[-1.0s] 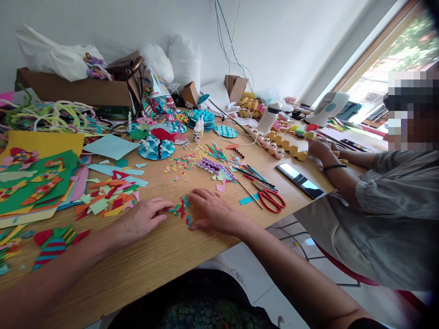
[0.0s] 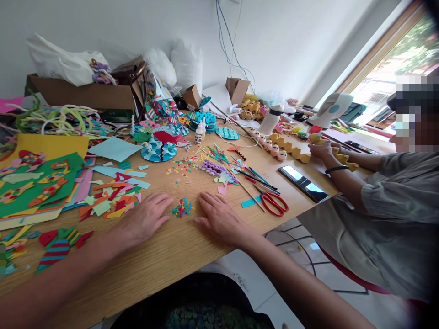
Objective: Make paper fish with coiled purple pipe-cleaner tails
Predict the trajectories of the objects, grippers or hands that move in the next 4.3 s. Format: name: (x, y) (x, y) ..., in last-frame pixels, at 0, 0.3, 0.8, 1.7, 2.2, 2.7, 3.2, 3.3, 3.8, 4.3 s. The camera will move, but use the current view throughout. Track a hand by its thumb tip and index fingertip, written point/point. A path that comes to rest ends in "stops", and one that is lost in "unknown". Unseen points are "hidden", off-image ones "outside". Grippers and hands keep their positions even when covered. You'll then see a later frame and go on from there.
left hand: (167, 213)/(174, 204) (170, 223)/(180, 213) (163, 215)/(173, 208) (178, 213)/(183, 215) (182, 209)/(181, 216) (173, 215)/(183, 208) (177, 207)/(181, 210) (175, 204)/(181, 209) (179, 215)/(181, 209) (176, 213)/(181, 211)
right hand: (194, 219)/(196, 201) (179, 230)/(181, 205) (178, 216)/(178, 202) (199, 208)/(194, 204) (190, 221)/(189, 219) (189, 225)/(185, 217) (178, 222)/(184, 211) (179, 220)/(184, 211) (181, 215)/(181, 209) (186, 214)/(183, 210)

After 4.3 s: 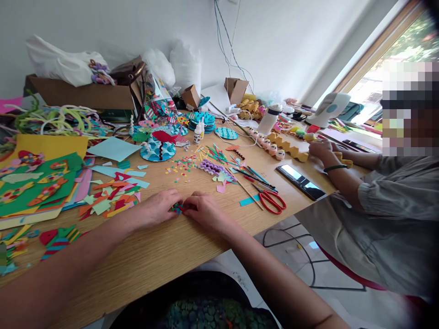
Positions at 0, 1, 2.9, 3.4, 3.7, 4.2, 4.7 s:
small pile of colorful paper scraps: (178, 208) (184, 208) outside (176, 215) stops
left hand: (175, 211)/(180, 210) (180, 207)/(184, 212) outside outside outside outside (137, 189)/(143, 195)

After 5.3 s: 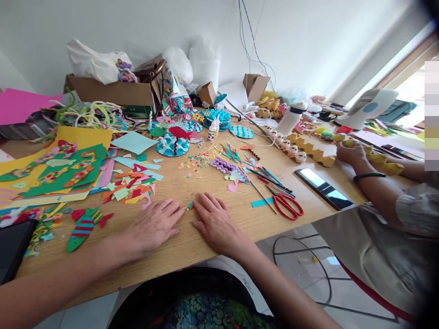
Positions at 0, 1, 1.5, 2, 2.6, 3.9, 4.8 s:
small pile of colorful paper scraps: (190, 206) (189, 206) (190, 203) (191, 203) (194, 201) outside (185, 205)
left hand: (176, 226)/(185, 212) (186, 208)/(188, 203) (187, 202)/(189, 204) (190, 204)/(191, 205) (188, 202)/(192, 207) outside (159, 195)/(160, 203)
right hand: (193, 223)/(191, 205) (202, 209)/(197, 208) stops

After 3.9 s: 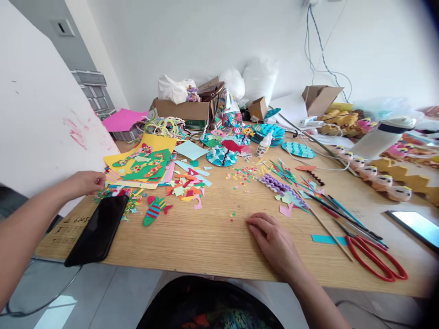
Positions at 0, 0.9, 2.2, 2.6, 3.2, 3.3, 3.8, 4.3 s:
small pile of colorful paper scraps: (103, 187) (233, 214) (233, 215) (232, 215) (234, 215) (233, 212) (235, 215) (236, 215)
left hand: (102, 187)/(100, 188) (214, 199)/(213, 206) (225, 215)/(229, 216) (230, 215)/(229, 217) (231, 212)/(229, 219) (233, 211)/(230, 217) (234, 215)/(233, 220) (231, 216)/(230, 224)
right hand: (252, 224)/(245, 225) (254, 224)/(247, 225) (244, 221)/(232, 214) (247, 221)/(239, 219) stops

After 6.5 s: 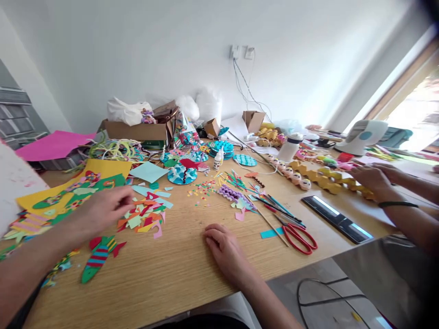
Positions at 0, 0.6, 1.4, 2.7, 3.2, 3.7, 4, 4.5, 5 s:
left hand: (136, 205)/(127, 210) (217, 214)/(220, 218) (227, 260)/(227, 265) (233, 256)/(224, 259) (222, 215)/(226, 219) (100, 207)/(101, 205) (101, 206)/(102, 203) (97, 205)/(99, 203) (98, 262)/(99, 250)
right hand: (209, 238)/(201, 241) (225, 214)/(223, 224) (180, 219)/(172, 219) (190, 208)/(188, 214) stops

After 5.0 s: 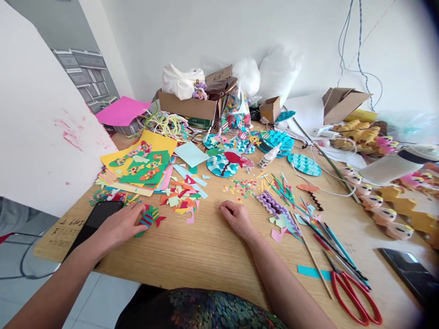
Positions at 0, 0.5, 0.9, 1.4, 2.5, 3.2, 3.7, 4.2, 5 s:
green paper fish with red and blue stripes: (147, 218) (146, 219) (190, 208) (225, 216) (217, 197) (224, 203) (216, 196) (225, 204) (225, 211)
left hand: (146, 225)/(147, 215) (145, 222)/(141, 223) (185, 203)/(187, 204) (216, 207)/(223, 200) (221, 198)/(214, 199) (229, 202)/(223, 207) (222, 196)/(214, 197) (230, 203)/(223, 205) (230, 208)/(227, 206)
right hand: (222, 207)/(219, 214) (222, 208)/(219, 213) (221, 208)/(217, 215) (231, 214)/(231, 217) (238, 216)/(231, 214) (237, 207)/(230, 202) (291, 203)/(287, 205) (247, 212)/(238, 204) (226, 213)/(228, 213)

